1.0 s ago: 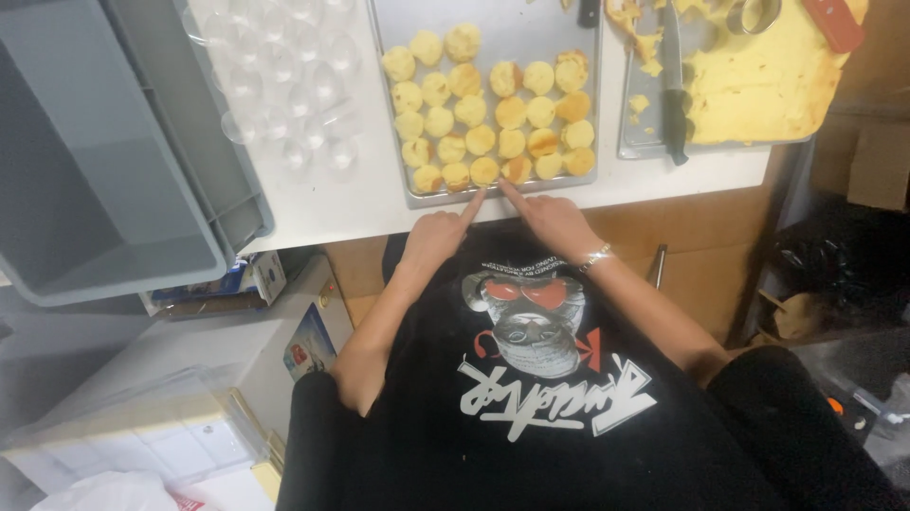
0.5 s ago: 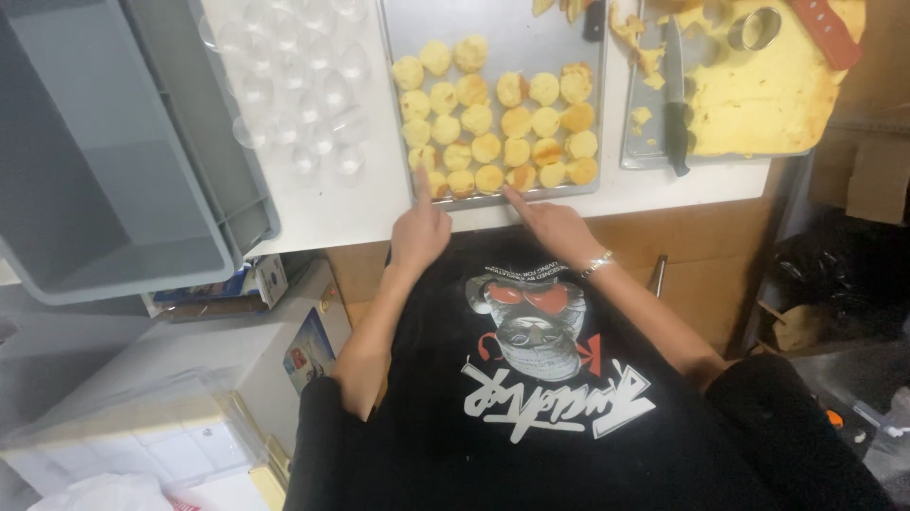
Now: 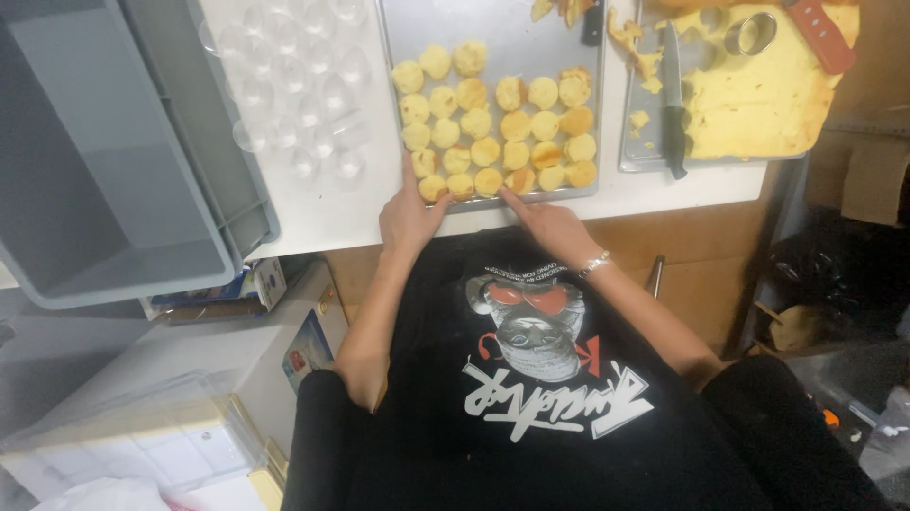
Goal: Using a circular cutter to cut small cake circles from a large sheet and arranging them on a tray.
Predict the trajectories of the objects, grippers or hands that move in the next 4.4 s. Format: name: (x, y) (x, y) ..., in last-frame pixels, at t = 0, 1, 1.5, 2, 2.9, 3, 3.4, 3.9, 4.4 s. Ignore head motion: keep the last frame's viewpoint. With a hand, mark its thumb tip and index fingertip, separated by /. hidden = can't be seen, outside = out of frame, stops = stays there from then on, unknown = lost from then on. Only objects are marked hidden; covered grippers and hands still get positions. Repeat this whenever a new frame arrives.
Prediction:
round metal cutter: (751, 34) (751, 34) (751, 34) outside outside outside outside (744, 6) (722, 18)
small yellow cake circle: hidden hidden hidden hidden hidden hidden (689, 32) (618, 107) (455, 23)
left hand: (449, 196)/(397, 149) (442, 197)/(402, 148) (551, 155)/(552, 144) (592, 156)/(594, 144) (636, 69)/(638, 50) (653, 38)/(655, 18) (670, 28)/(670, 25) (610, 126)/(609, 99) (457, 46)/(444, 12)
right hand: (527, 225)/(506, 185) (532, 227)/(509, 189) (709, 76)/(735, 49) (688, 25)/outside (697, 7)/outside (707, 4)/outside (729, 29)/(728, 23) (691, 53)/(719, 8) (681, 59)/(708, 19)

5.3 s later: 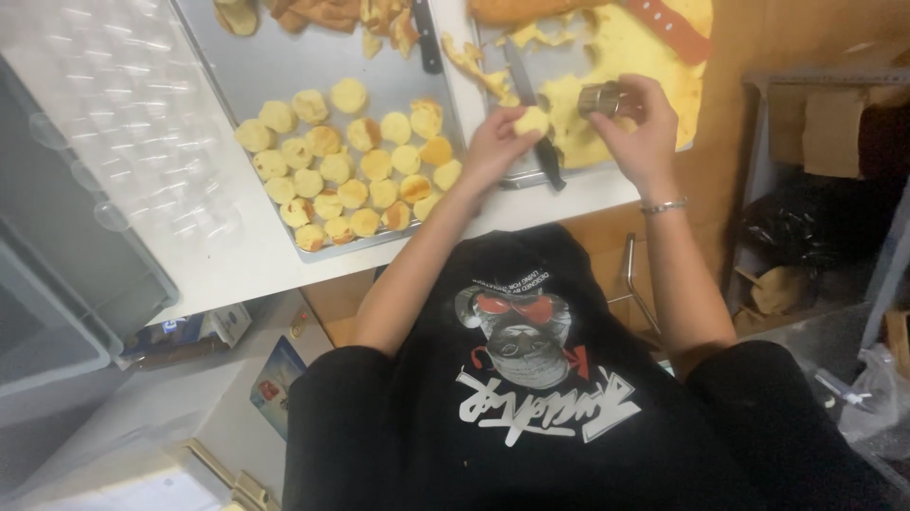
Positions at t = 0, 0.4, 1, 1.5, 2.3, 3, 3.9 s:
round metal cutter: (601, 99) (562, 96) (566, 103) (588, 81) (445, 75) (625, 73) (564, 76)
small yellow cake circle: (532, 124) (367, 111) (354, 102) (343, 101) stops
small yellow cake circle: hidden hidden hidden hidden (401, 83) (421, 78) (419, 80)
left hand: (534, 130)/(526, 110) (380, 127)/(360, 103) (369, 115)/(350, 89) (405, 90)/(408, 65) (414, 89)/(390, 69) (421, 101)/(425, 89) (484, 84)/(485, 63)
right hand: (592, 112)/(608, 86) (554, 117)/(569, 79) (553, 123)/(569, 85) (600, 78)/(603, 78) (465, 60)/(455, 65) (604, 79)/(638, 52) (556, 94)/(566, 56)

